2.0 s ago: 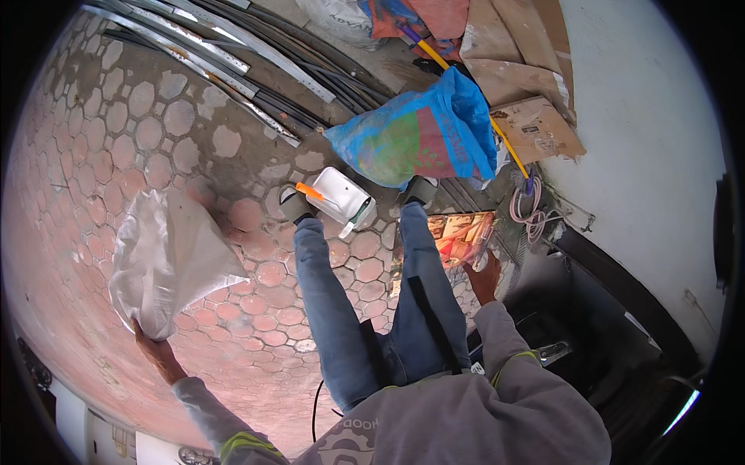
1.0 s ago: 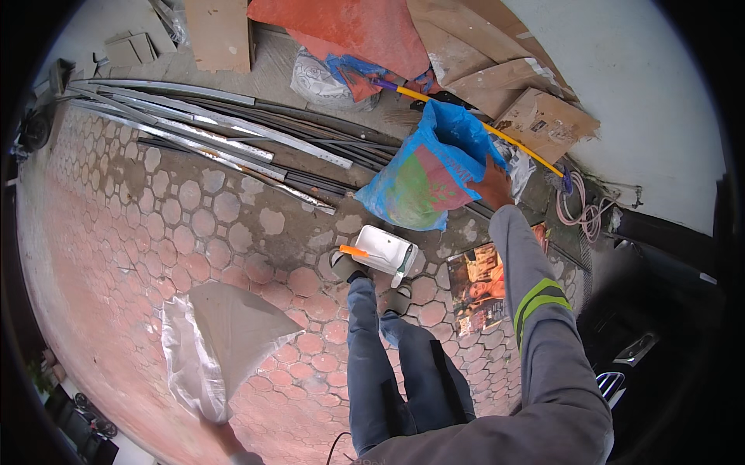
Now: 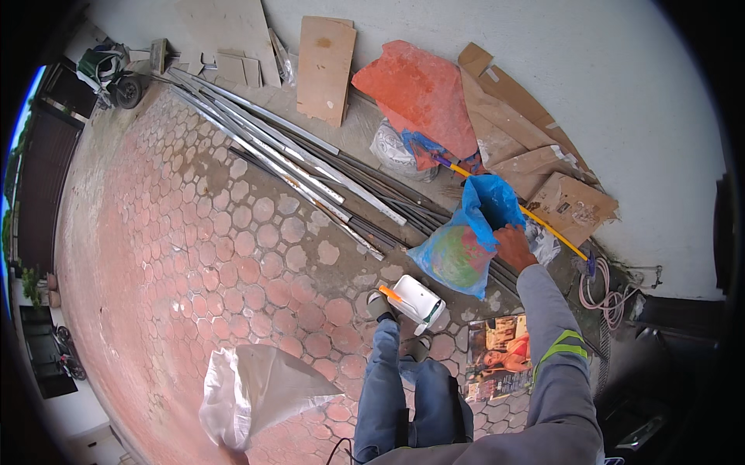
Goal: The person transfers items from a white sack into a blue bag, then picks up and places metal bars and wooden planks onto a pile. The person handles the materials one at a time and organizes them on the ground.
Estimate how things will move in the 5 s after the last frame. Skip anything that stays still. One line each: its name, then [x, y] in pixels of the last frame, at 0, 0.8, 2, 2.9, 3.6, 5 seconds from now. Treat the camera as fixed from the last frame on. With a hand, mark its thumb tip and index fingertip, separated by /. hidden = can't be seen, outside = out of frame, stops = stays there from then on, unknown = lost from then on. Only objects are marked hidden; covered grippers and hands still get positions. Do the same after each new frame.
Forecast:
white woven sack: [258, 389] [215, 398] [123, 228] [148, 199] [139, 221] [142, 212]
blue printed sack: [468, 238] [357, 159] [208, 170] [209, 159] [185, 163] [184, 144]
left hand: [227, 437]/[221, 432] [188, 419]/[193, 413] [94, 250]/[98, 251] [114, 215]/[117, 224] [111, 226]/[114, 236] [106, 222]/[110, 224]
right hand: [499, 245]/[497, 242] [407, 110]/[391, 113] [213, 179]/[215, 180] [211, 154]/[220, 153] [192, 151]/[195, 160] [184, 156]/[184, 161]

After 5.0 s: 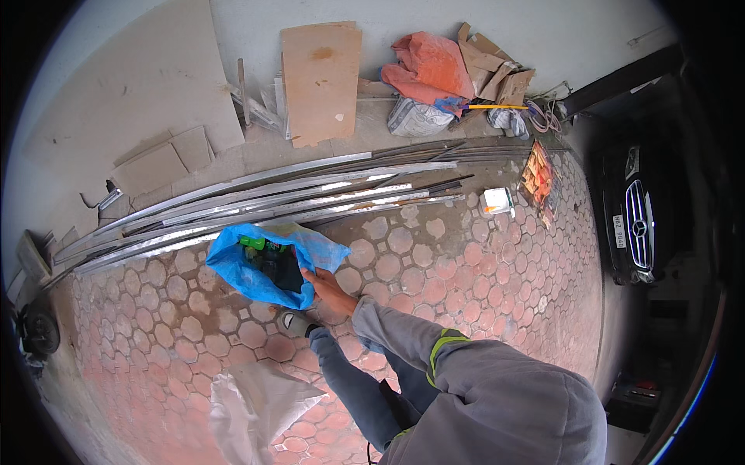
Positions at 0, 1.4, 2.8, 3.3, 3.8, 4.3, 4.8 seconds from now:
white woven sack: [256, 409] [168, 365] [118, 314] [177, 287] [222, 364] [292, 390] [280, 349]
blue printed sack: [274, 263] [260, 227] [241, 254] stops
left hand: outside [162, 425]/[163, 418] [96, 359]/[95, 345] [102, 294]/[103, 278] [151, 360]/[153, 334] [235, 414]/[241, 397] [206, 405]/[203, 320]
right hand: [304, 269]/[304, 277] [336, 215]/[339, 212] [356, 325]/[357, 324] [342, 375]/[347, 372] [252, 388]/[298, 353] [314, 383]/[316, 368] [327, 397]/[328, 381]

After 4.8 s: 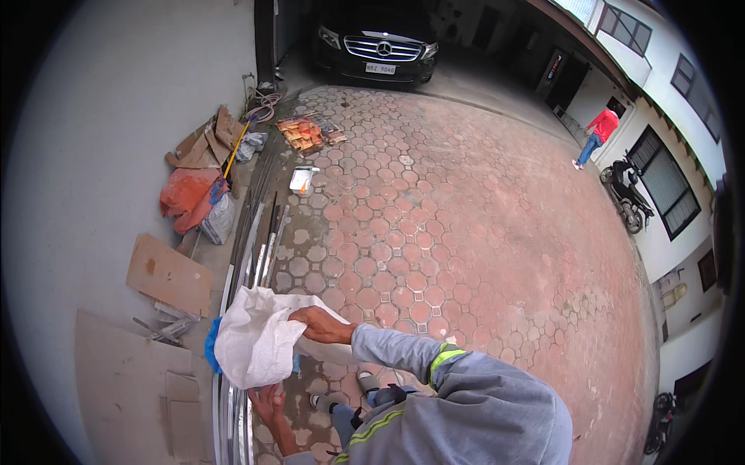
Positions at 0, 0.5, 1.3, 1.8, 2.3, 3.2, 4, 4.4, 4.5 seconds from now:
white woven sack: [262, 337] [228, 347] [201, 427] [211, 438] [209, 439] [182, 411] [206, 379] [214, 331] [220, 332]
left hand: [280, 394]/[248, 380] [276, 366]/[254, 357] [204, 435]/[202, 429] [221, 456]/[214, 446] [205, 455]/[204, 437] [175, 436]/[172, 429] [175, 410]/[180, 400] [208, 361]/[212, 352] [224, 355]/[228, 347]
right hand: [299, 329]/[291, 325] [232, 398]/[215, 384] [264, 404]/[251, 361] [237, 423]/[224, 401] [219, 451]/[208, 445] [223, 325]/[225, 321] [236, 314]/[237, 322] [216, 286]/[224, 291] [205, 308]/[213, 307]

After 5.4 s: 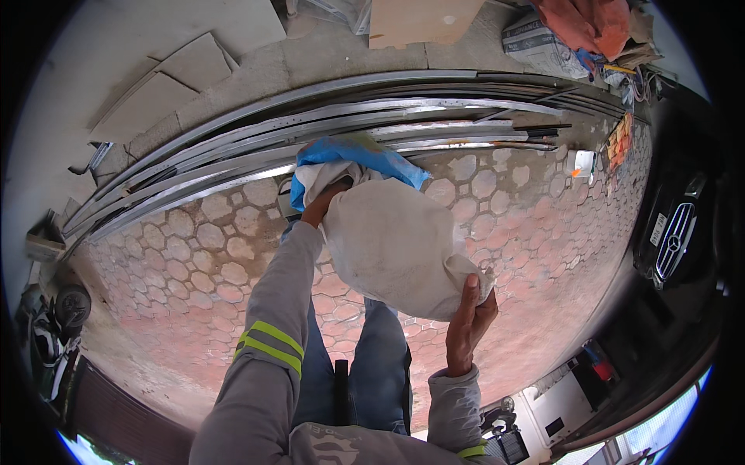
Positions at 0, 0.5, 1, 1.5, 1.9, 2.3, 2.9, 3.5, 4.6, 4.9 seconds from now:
white woven sack: [393, 242] [396, 247] [403, 237] [402, 214] [374, 209] [365, 205] [350, 209] [292, 199] [362, 230] [364, 243]
blue printed sack: [359, 158] [358, 159] [365, 177] [351, 183] [331, 169] [322, 167] [375, 175] [368, 182] [423, 206] [427, 215]
left hand: [342, 183]/[347, 184] [313, 181]/[306, 174] [349, 213]/[331, 227] [345, 220]/[329, 236] [324, 229]/[312, 224] [318, 221]/[314, 228] [313, 247]/[312, 245] [263, 217]/[263, 212] [333, 252]/[340, 238] [333, 290]/[328, 275]
right hand: [477, 281]/[465, 276] [481, 292]/[465, 288] [391, 277]/[416, 242] [350, 210]/[352, 200] [355, 183]/[362, 172] [399, 167]/[390, 170] [322, 173]/[320, 175] [299, 218]/[312, 193] [407, 260]/[407, 273] [424, 273]/[421, 284]

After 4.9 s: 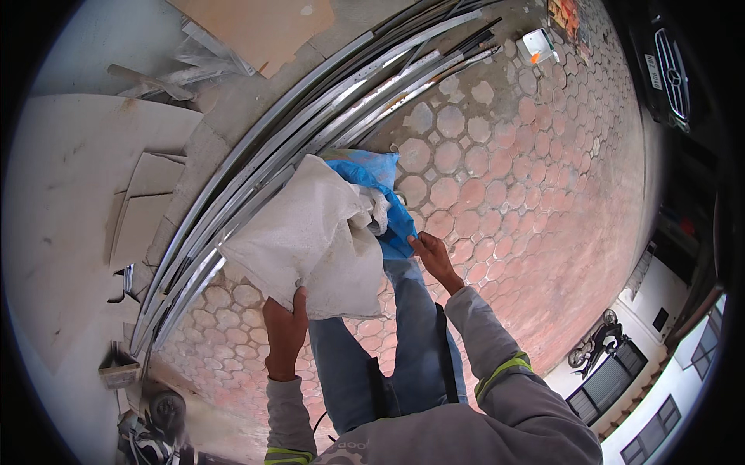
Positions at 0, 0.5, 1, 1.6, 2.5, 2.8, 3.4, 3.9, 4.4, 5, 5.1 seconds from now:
white woven sack: [314, 242] [339, 220] [348, 204] [363, 206] [344, 218] [337, 220] [350, 224] [343, 222] [342, 226] [361, 230] [361, 232]
blue printed sack: [375, 186] [358, 168] [298, 186] [303, 185] [345, 163] [348, 169] [322, 177] [325, 181] [307, 194] [309, 214] [308, 216]
left hand: [304, 293]/[298, 283] [341, 278]/[351, 256] [369, 252]/[378, 229] [382, 247]/[388, 230] [323, 188]/[319, 176] [313, 181]/[309, 177] [321, 214]/[290, 208] [313, 226]/[313, 223] [300, 259]/[307, 265] [304, 281]/[315, 294] [308, 281]/[316, 295]
right hand: [410, 238]/[416, 249] [395, 238]/[402, 245] [405, 240]/[406, 222] [387, 242]/[395, 221] [358, 214]/[346, 178] [338, 224]/[326, 192] [338, 190]/[337, 167] [340, 184]/[340, 170] [336, 162]/[346, 152] [402, 277]/[413, 283] [402, 279]/[413, 286]

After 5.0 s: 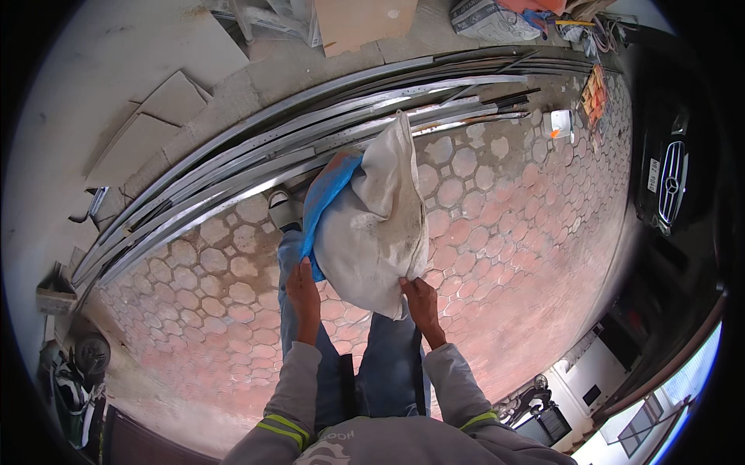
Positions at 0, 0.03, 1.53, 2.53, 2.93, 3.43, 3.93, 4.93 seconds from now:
white woven sack: [375, 227] [374, 228] [374, 254] [374, 279] [371, 272] [377, 276] [346, 293] [307, 268]
blue printed sack: [329, 195] [328, 197] [391, 220] [389, 238] [376, 216] [382, 213] [368, 226] [376, 236]
left hand: [304, 259]/[308, 275] [308, 260]/[309, 276] [348, 304]/[342, 309] [337, 309]/[331, 312] [311, 255]/[302, 251] [339, 230]/[336, 219] [273, 251]/[269, 231] [276, 240]/[280, 233]
right hand: [401, 280]/[407, 289] [402, 282]/[407, 292] [383, 304]/[371, 306] [380, 318]/[374, 315] [403, 325]/[395, 330] [402, 337]/[394, 344] [378, 355]/[376, 362] [310, 331]/[318, 314]

